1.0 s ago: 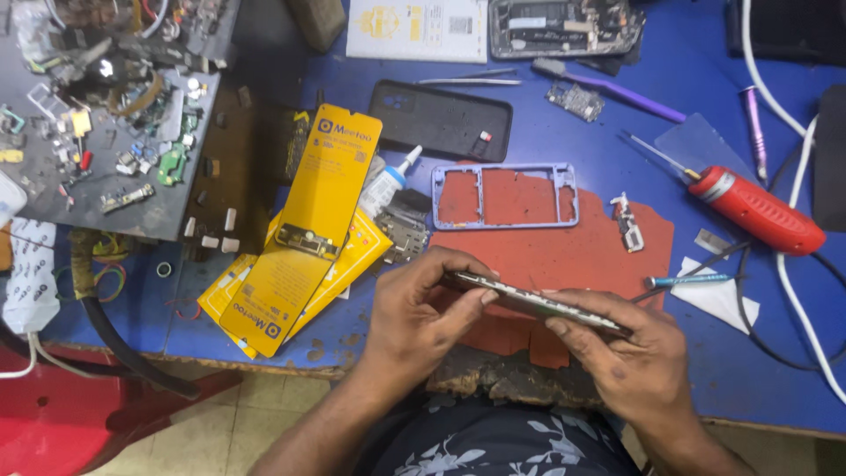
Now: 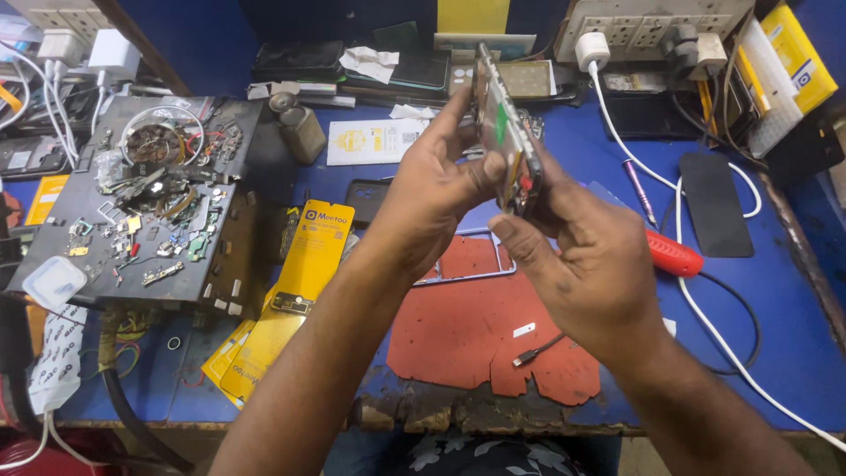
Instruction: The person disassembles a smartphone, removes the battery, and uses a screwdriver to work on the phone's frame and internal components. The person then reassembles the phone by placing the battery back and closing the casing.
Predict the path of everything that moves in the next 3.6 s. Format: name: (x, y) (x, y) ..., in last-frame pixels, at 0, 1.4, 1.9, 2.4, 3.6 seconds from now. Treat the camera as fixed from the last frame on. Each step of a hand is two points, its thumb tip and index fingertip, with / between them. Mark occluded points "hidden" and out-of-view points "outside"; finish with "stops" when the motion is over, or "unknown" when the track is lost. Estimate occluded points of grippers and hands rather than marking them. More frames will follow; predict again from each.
black smartphone chassis: (508, 132) (428, 288) (431, 281) (432, 280) (448, 273)
left hand: (497, 161)/(470, 83) (426, 289)/(443, 271) (433, 278)/(446, 262) (434, 277)/(447, 261) (439, 261)/(438, 224)
right hand: (499, 223)/(514, 147) outside unknown

